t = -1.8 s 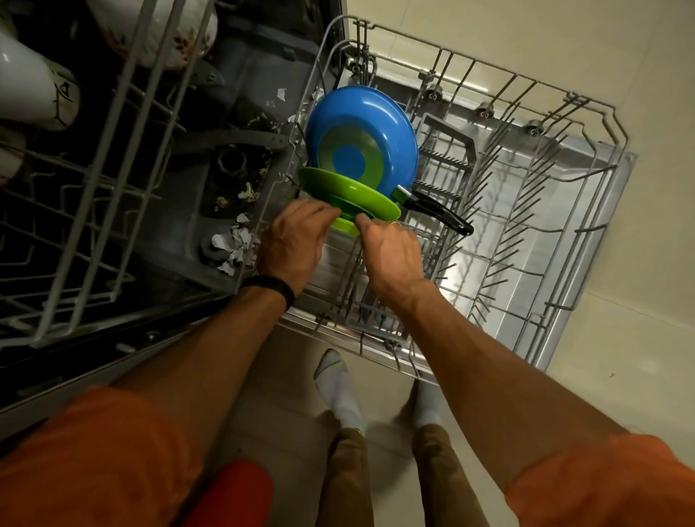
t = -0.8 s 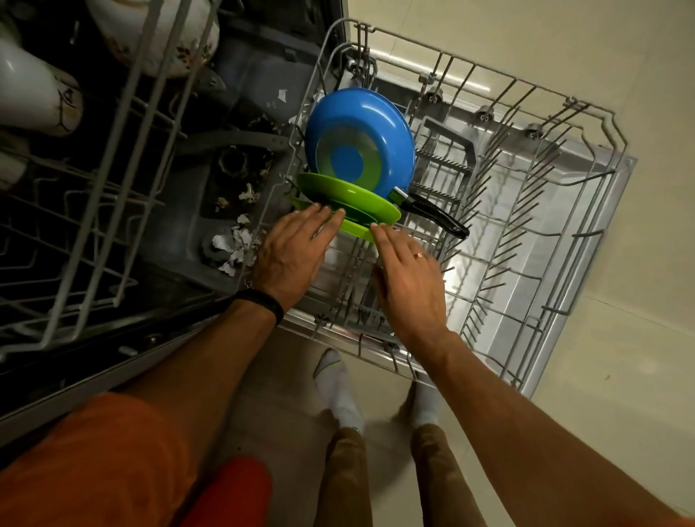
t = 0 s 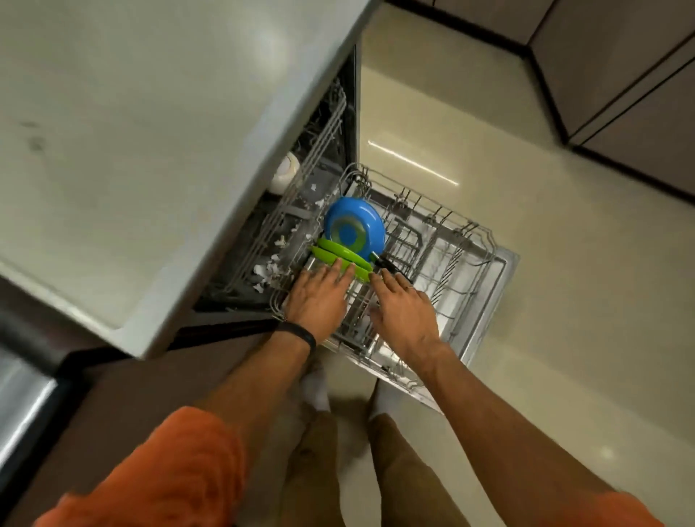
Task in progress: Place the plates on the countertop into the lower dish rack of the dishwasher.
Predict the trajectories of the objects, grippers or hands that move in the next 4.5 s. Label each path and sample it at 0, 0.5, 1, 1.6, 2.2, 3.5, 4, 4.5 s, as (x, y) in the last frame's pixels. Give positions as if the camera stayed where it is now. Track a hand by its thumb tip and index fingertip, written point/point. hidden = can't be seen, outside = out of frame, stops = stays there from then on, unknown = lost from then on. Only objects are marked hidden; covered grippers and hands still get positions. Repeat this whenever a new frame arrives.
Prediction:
green leaf-shaped plate: hidden hidden outside outside outside outside outside (273, 360)
left hand: (345, 294)/(351, 256) (253, 320)/(229, 251) outside outside outside unknown
right hand: (373, 305)/(375, 267) (293, 320)/(295, 248) outside outside outside outside outside (301, 444)/(334, 442)

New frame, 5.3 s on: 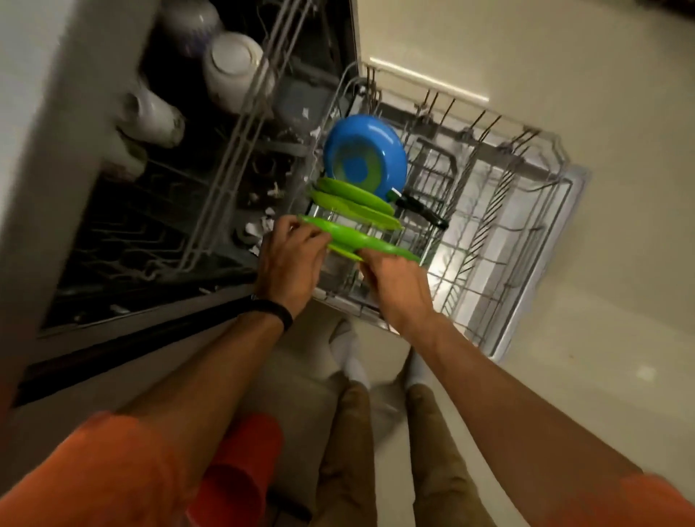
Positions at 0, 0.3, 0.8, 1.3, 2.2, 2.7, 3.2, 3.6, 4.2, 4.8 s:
green leaf-shaped plate: (354, 240) (350, 240) (347, 231) (343, 224) (347, 217) (351, 222) stops
left hand: (325, 246)/(328, 240) (319, 245)/(325, 240) (313, 236)/(319, 229) (317, 224)/(321, 221) (325, 224)/(325, 205) (336, 246)/(348, 213) (353, 258)/(361, 207) (353, 312)/(340, 204) unknown
right hand: (361, 264)/(357, 257) (353, 256)/(351, 251) (352, 247)/(347, 240) (353, 235)/(348, 227) (353, 231)/(351, 212) (373, 259)/(376, 222) (386, 283)/(387, 230) (410, 346)/(401, 236) unknown

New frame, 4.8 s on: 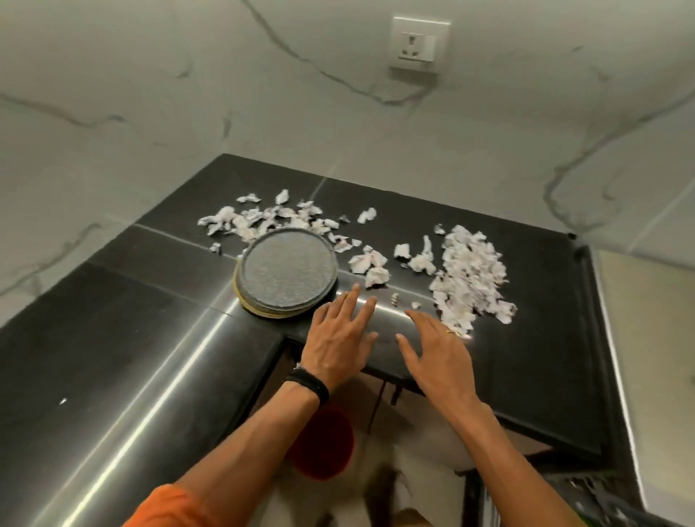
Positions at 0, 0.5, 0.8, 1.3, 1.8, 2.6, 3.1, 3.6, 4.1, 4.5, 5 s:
grey speckled round plate: (288, 268) (288, 268) (288, 268) (289, 268) (337, 263) (572, 472) outside outside outside outside outside
left hand: (371, 336)/(369, 299) (319, 292)/(305, 267) (312, 287)/(296, 266) (312, 287)/(298, 266) (360, 293)/(342, 265) (531, 470)/(572, 483) outside outside outside outside outside
right hand: (396, 334)/(406, 309) (329, 260)/(332, 248) (325, 257)/(327, 243) (334, 253)/(334, 250) (380, 250)/(375, 248) outside outside outside outside outside outside

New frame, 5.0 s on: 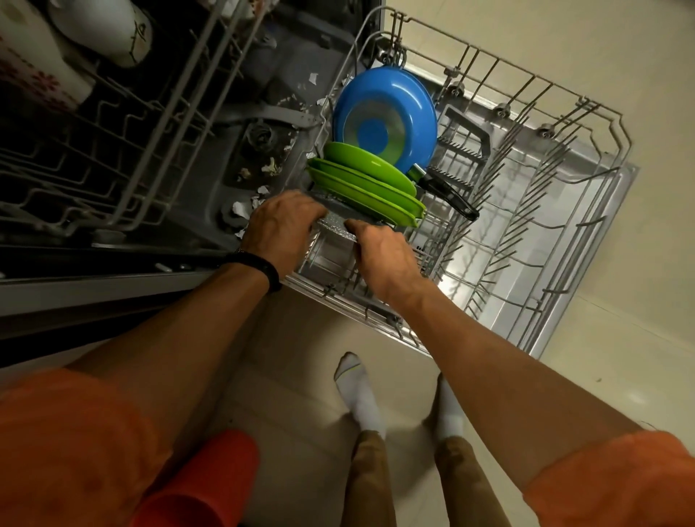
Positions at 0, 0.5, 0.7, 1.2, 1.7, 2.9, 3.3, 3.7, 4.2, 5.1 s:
left hand: (306, 220)/(321, 211) (320, 231)/(324, 216) (318, 233)/(322, 220) (354, 253)/(351, 205) unknown
right hand: (363, 244)/(349, 222) (353, 236)/(343, 216) (350, 238)/(353, 227) (395, 277)/(395, 245) unknown

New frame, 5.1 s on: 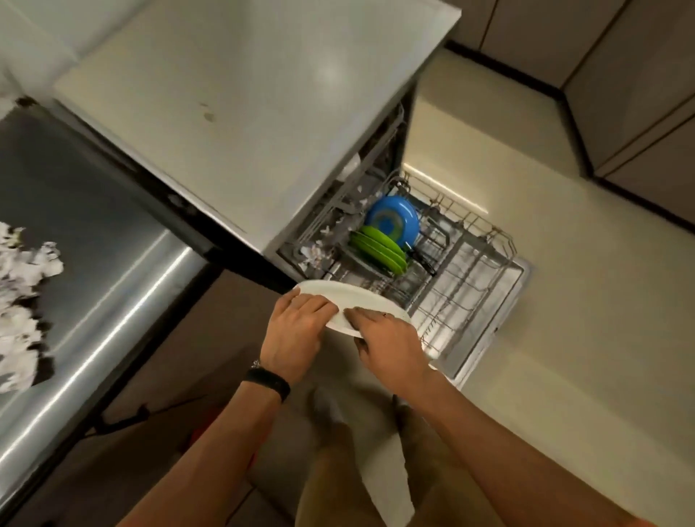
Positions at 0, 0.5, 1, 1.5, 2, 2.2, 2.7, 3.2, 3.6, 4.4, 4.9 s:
white round plate: (351, 308) (353, 296) (358, 290) (358, 284) (362, 284) (361, 280) (358, 268) stops
left hand: (310, 335)/(332, 317) (327, 305)/(342, 295) (341, 294)/(349, 290) (343, 285)/(350, 283) (349, 283)/(358, 280) (346, 274)/(355, 272) (344, 263)/(349, 262) (343, 271)/(351, 263) (343, 281)/(354, 264) (248, 340)/(235, 299) outside
right hand: (360, 347)/(347, 317) (358, 314)/(352, 293) (367, 311)/(359, 289) (365, 298)/(358, 282) (369, 299)/(364, 281) (367, 290)/(362, 274) (363, 279)/(362, 272) (361, 298)/(364, 272) (365, 304)/(367, 277) (287, 344)/(274, 315) outside

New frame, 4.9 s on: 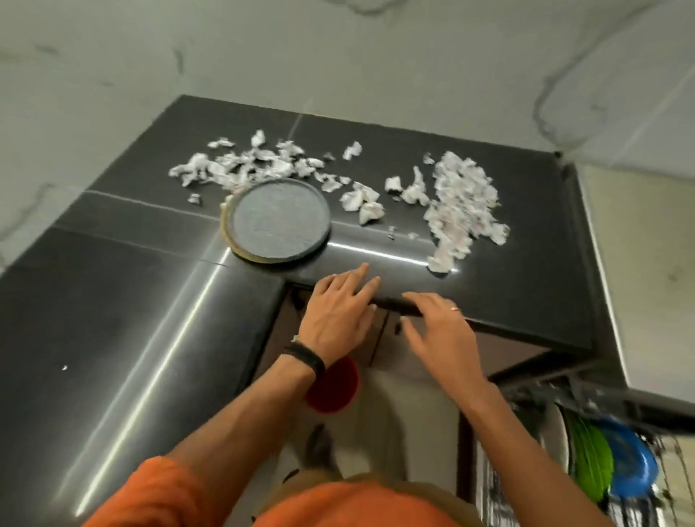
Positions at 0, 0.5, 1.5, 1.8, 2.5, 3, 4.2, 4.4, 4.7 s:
grey speckled round plate: (278, 219) (279, 218) (338, 226) (410, 278) (557, 462) (545, 464) (538, 431) (543, 433) (544, 432)
left hand: (368, 309)/(371, 281) (255, 284)/(246, 257) (286, 257)/(288, 222) (366, 263)/(386, 245) (558, 464)/(587, 474) (539, 443)/(550, 451) (546, 418)/(553, 424) (551, 426)/(558, 428) (548, 420)/(555, 423)
right hand: (405, 321)/(406, 297) (263, 266)/(263, 253) (346, 238)/(338, 238) (426, 300)/(433, 300) (591, 519)/(605, 486) (556, 492)/(560, 473) (547, 449)/(553, 433) (551, 447)/(552, 437) (539, 452)/(560, 443)

